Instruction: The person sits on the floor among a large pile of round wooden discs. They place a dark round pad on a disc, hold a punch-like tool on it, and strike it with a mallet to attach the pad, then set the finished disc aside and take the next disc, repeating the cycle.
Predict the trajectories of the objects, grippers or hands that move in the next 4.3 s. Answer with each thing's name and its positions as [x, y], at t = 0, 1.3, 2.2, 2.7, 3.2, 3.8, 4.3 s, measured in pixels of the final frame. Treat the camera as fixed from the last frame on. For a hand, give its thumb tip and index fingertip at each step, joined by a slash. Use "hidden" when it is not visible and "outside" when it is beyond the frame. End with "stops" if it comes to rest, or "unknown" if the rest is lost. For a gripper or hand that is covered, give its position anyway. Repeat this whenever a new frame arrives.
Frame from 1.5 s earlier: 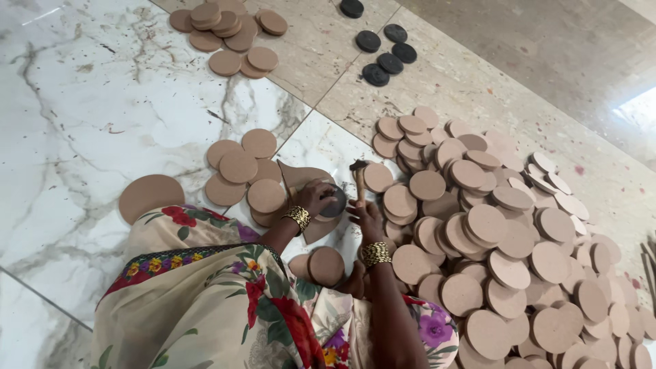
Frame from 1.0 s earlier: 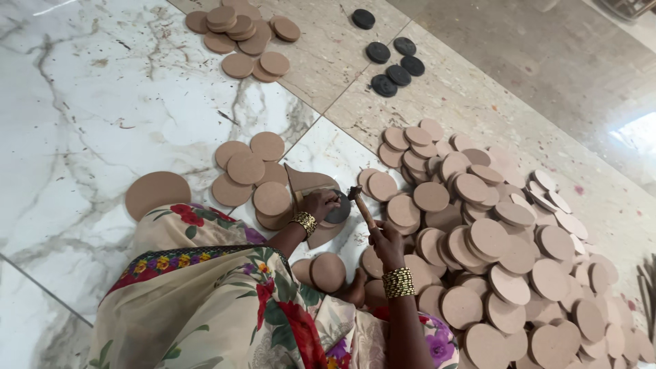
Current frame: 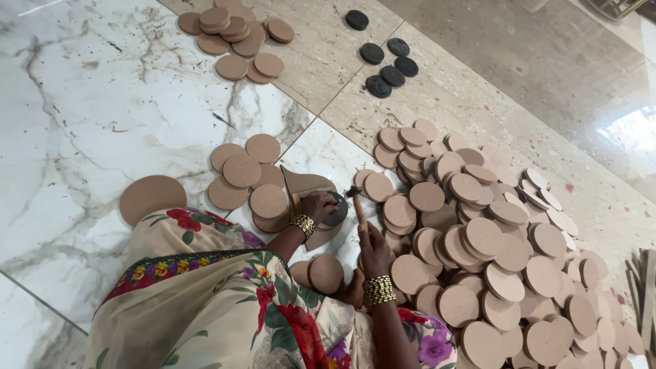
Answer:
black round disc with centre nail: [333, 209] [340, 208] [330, 211] [323, 213] [321, 211] stops
left hand: [340, 207]/[336, 202] [317, 224]/[321, 193] [308, 201]/[317, 193] [305, 197]/[315, 189] [304, 196]/[315, 188] [309, 178]/[315, 171] [310, 186]/[317, 174]
right hand: [361, 226]/[365, 222] [331, 218]/[348, 200] [329, 230]/[346, 200] [320, 232]/[343, 217] [322, 230]/[339, 211] [313, 231]/[328, 207] [313, 227]/[330, 207]

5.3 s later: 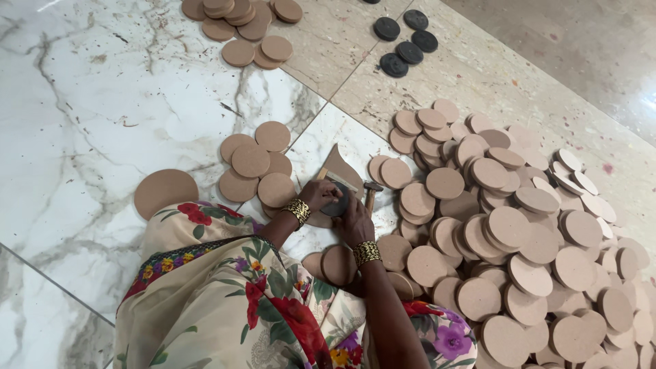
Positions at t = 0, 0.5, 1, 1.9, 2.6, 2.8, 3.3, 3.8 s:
small hammer with wooden handle: [370, 202] [370, 202] [370, 202] [370, 202] [370, 202] [366, 206] [350, 208] [344, 204]
right hand: [335, 220]/[353, 188] [360, 208]/[368, 196] [338, 195]/[337, 182] [335, 216]/[349, 186] [363, 217]/[379, 207] [359, 217]/[359, 221] [363, 227]/[369, 220] [357, 225]/[362, 208]

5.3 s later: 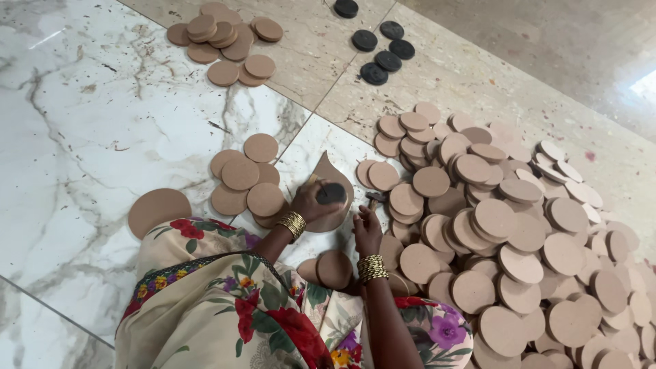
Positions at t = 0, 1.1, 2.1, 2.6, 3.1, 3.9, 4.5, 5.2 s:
black round disc with centre nail: [331, 194] [324, 191] [330, 200] [349, 209] [372, 201] [345, 203] [345, 209] [329, 194]
round tan wooden disc: [329, 200] [353, 204] hidden hidden hidden hidden hidden hidden
round tan wooden disc: [265, 199] [265, 199] [265, 199] [265, 199] [268, 194] [327, 210] stops
left hand: [339, 209]/[329, 184] [309, 178]/[325, 181] [327, 190]/[334, 195] [325, 181]/[336, 183] [290, 210]/[279, 181] [313, 198]/[314, 183] [313, 204]/[314, 183] [310, 207]/[316, 183]
right hand: [355, 214]/[360, 205] [364, 218]/[368, 204] [426, 213]/[438, 206] [353, 215]/[354, 206] [375, 206]/[379, 199] [351, 214]/[350, 197] [343, 224]/[349, 205] [342, 218]/[349, 203]

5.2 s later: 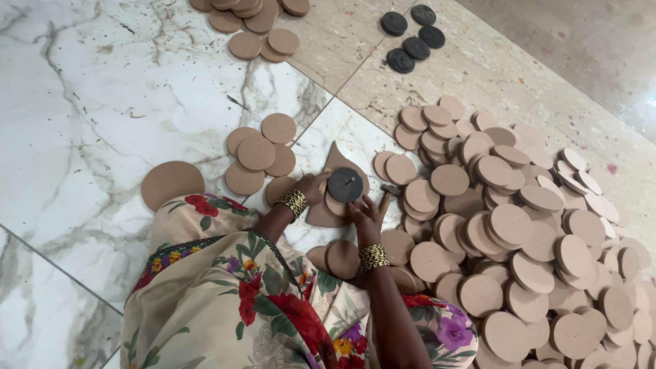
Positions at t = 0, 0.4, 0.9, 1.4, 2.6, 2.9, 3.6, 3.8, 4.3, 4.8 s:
small hammer with wooden handle: [384, 206] [384, 206] [384, 206] [384, 206] [384, 206] [384, 206] [384, 206] [384, 206] [383, 198] [368, 193]
left hand: [324, 196]/[332, 172] [325, 201]/[329, 163] [324, 199]/[330, 164] [322, 207]/[335, 172] [335, 190]/[336, 177] [349, 190]/[348, 183] stops
right hand: [355, 210]/[363, 196] [354, 208]/[367, 188] [349, 214]/[363, 197] [333, 220]/[363, 186] [334, 212]/[353, 194] [336, 207]/[355, 190] [362, 209]/[365, 190] [384, 214]/[393, 209] [375, 218]/[379, 211] [370, 213]/[377, 196]

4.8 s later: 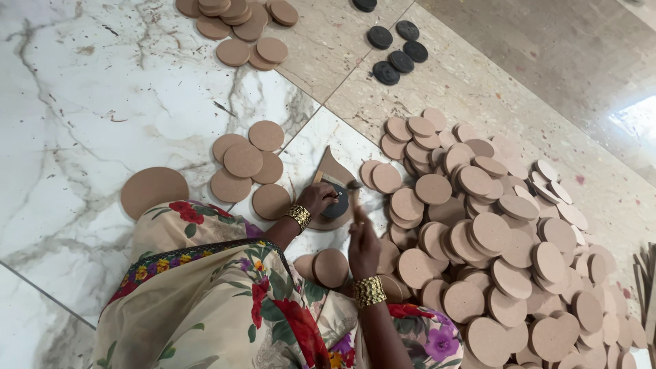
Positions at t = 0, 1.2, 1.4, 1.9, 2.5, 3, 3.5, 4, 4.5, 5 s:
small hammer with wooden handle: [357, 206] [352, 206] [363, 201] [385, 218] [396, 225] stops
black round disc with centre nail: [333, 201] [331, 202] [334, 200] [337, 197] [341, 193] [348, 187] [344, 192] [354, 211] [340, 221] [339, 217]
round tan wooden disc: hidden hidden hidden hidden [345, 201] [362, 215] [393, 217] hidden hidden hidden
left hand: [337, 201]/[333, 194] [337, 199]/[333, 194] [337, 200]/[333, 195] [340, 216]/[332, 183] [341, 196]/[341, 177] [341, 183]/[349, 169] [342, 191]/[346, 176] [353, 230]/[361, 191] [347, 223]/[354, 185] [341, 196]/[339, 193]
right hand: [355, 224]/[362, 206] [349, 223]/[355, 207] [354, 225]/[361, 209] [368, 220]/[381, 210] [359, 215]/[360, 205] [372, 222]/[364, 204] [397, 220]/[395, 216] [364, 214]/[371, 201] [352, 218]/[350, 213] [337, 223]/[340, 209]

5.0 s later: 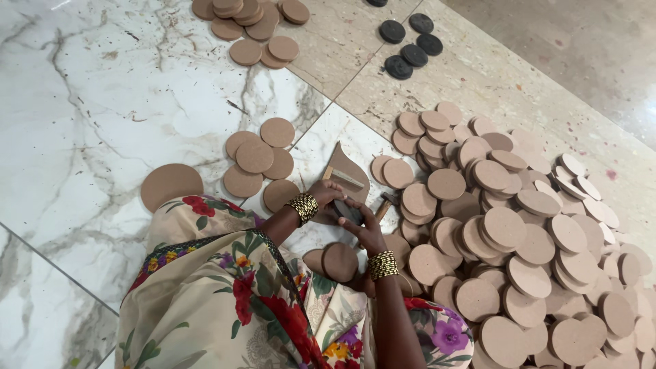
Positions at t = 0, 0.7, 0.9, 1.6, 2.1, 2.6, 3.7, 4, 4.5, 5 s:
small hammer with wooden handle: [380, 214] [380, 214] [380, 214] [380, 214] [380, 214] [380, 214] [380, 214] [380, 214] [372, 212] [364, 199]
black round disc with centre nail: [347, 213] [378, 198] [380, 196] [353, 200] [347, 205] [341, 202] [348, 201] stops
round tan wooden disc: [281, 196] [299, 189] [340, 190] [342, 205] [342, 205] hidden hidden hidden hidden hidden
left hand: [350, 192]/[348, 190] [305, 206]/[308, 174] [342, 209]/[348, 169] [330, 191]/[337, 173] [330, 193]/[335, 172] [326, 192]/[336, 173] [350, 195]/[348, 190] stops
right hand: [345, 219]/[349, 205] [382, 202]/[381, 195] [383, 202]/[383, 195] [342, 212]/[366, 190] [339, 225]/[356, 199] [338, 223]/[351, 200] [344, 217]/[350, 198] [348, 217]/[360, 199] [376, 214]/[381, 206] [373, 224]/[370, 221]

